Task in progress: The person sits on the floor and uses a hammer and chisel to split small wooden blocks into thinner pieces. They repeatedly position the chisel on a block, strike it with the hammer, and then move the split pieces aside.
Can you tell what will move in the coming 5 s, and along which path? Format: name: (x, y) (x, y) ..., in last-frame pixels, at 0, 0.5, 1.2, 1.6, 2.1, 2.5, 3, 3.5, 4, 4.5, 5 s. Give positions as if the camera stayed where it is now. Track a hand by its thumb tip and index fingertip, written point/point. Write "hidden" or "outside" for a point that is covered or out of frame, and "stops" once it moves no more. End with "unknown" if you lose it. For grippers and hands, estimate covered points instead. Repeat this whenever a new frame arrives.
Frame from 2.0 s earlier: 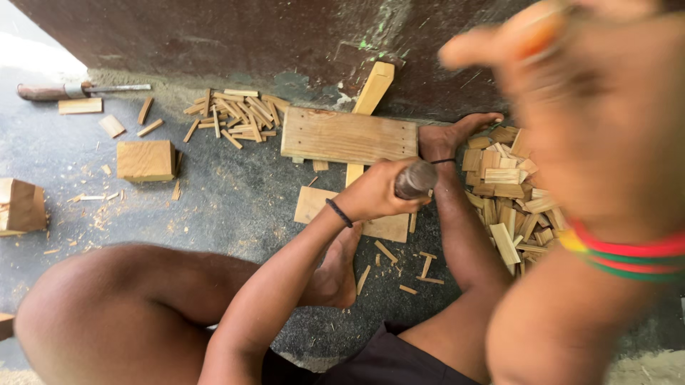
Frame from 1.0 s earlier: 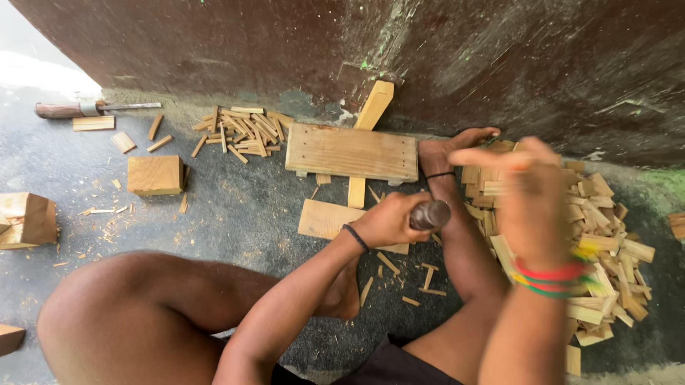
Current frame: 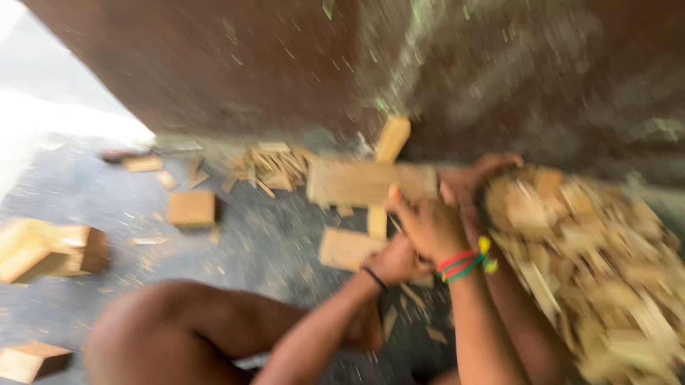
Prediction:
wide chisel with dark handle: (422, 257) (415, 249) (547, 238) (386, 209) (301, 235) (294, 238) (292, 243) (286, 246) (285, 237) (278, 244) (276, 235)
bunch of split wooden sticks: hidden hidden hidden hidden hidden (410, 216) (456, 253) (434, 232) (411, 198) (491, 242) (480, 263)
left hand: (437, 258)/(440, 220) (425, 262)/(426, 238) (541, 269)/(556, 214) (394, 217)/(392, 203) (294, 231)/(304, 219) (280, 239)/(288, 225) (278, 248)/(290, 229) (275, 254)/(289, 234) (274, 246)/(287, 230) (277, 246)/(290, 225) (272, 250)/(287, 224)
right hand: (388, 195)/(380, 188) (422, 202)/(404, 202) (473, 250)/(460, 250) (419, 240)/(419, 244) (398, 226)/(402, 229) (409, 221)/(420, 223) (452, 253)/(448, 258) (459, 143)/(497, 154) (466, 136)/(513, 140) (472, 165)/(529, 143) (473, 197)/(485, 195)

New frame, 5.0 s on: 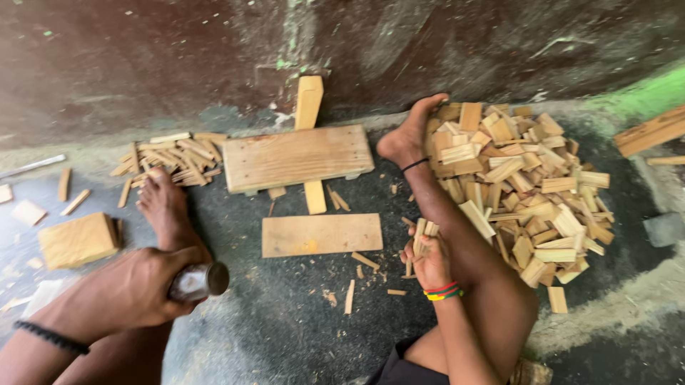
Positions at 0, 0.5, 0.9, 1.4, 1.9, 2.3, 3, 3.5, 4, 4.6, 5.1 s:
wide chisel with dark handle: (193, 282) (199, 279) (203, 278) (194, 290) (178, 280) (166, 280) (170, 242) (242, 198) (259, 166) (200, 260) (303, 261)
bunch of split wooden sticks: (423, 233) (365, 249) (336, 218) (219, 204) (54, 184) stops
small flat wooden block: hidden hidden hidden hidden hidden hidden hidden hidden (478, 161) (497, 212) (383, 232)
thin pale wood sliver: (349, 296) (349, 296) (349, 296) (349, 296) (373, 280) (390, 268) hidden hidden hidden hidden hidden
left hand: (193, 303)/(204, 262) (200, 300)/(201, 268) (197, 300)/(192, 272) (189, 308)/(186, 284) (184, 301)/(193, 257) (173, 303)/(176, 265) (182, 261)/(189, 221) (256, 222)/(253, 190) (267, 194)/(258, 168) (235, 296)/(214, 258) (317, 299)/(317, 251)
right hand: (401, 168)/(412, 160) (357, 257)/(368, 251) (317, 226)/(327, 216) (296, 220)/(299, 216) (408, 294)/(410, 283) (388, 283)/(401, 274) (445, 94)/(419, 95) (446, 98)/(421, 100) (438, 162)/(443, 152) (463, 204)/(462, 194) (377, 221)/(376, 212)

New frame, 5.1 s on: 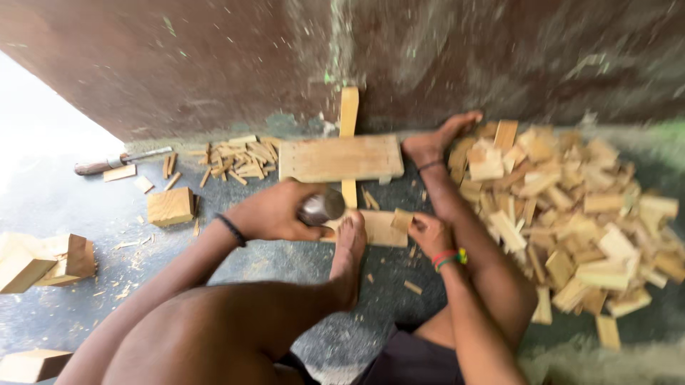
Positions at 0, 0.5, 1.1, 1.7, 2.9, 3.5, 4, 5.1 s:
wide chisel with dark handle: (318, 207) (230, 204) (212, 214) (154, 158) (419, 187) (416, 177) (405, 167) (407, 200)
small flat wooden block: (402, 220) (382, 221) (376, 216) (372, 220) stops
left hand: (324, 236)/(331, 205) (240, 222)/(236, 200) (225, 230)/(215, 212) (358, 208)/(370, 224) (424, 210)/(427, 186) (420, 202)/(423, 182) (416, 184)/(407, 159) (421, 219)/(419, 193)
right hand: (409, 224)/(410, 217) (386, 234)/(385, 225) (383, 233)/(384, 222) (416, 214)/(414, 211) (447, 221)/(450, 224) (454, 211)/(452, 209) (475, 136)/(473, 146) (391, 163)/(393, 171)

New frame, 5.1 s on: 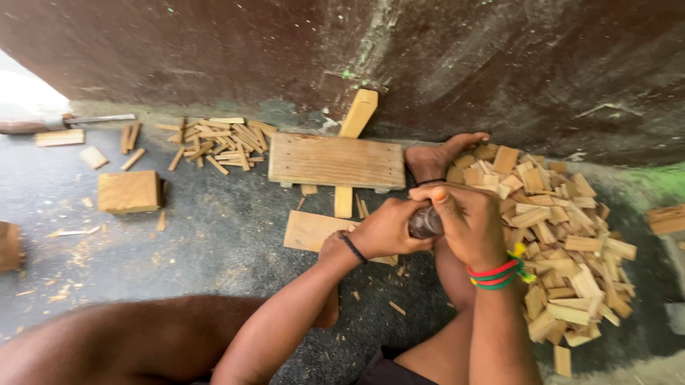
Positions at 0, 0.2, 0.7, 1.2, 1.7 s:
wide chisel with dark handle: (424, 222) (416, 217) (411, 213) (415, 184) (401, 208)
left hand: (429, 240)/(429, 211) (429, 234)/(430, 202) (425, 229)/(427, 194) (435, 199)/(454, 172) (415, 229)/(415, 198)
right hand: (431, 188)/(418, 190) (424, 179)/(417, 184) (409, 168)/(408, 173) (422, 168)/(431, 158) (467, 164)/(468, 157)

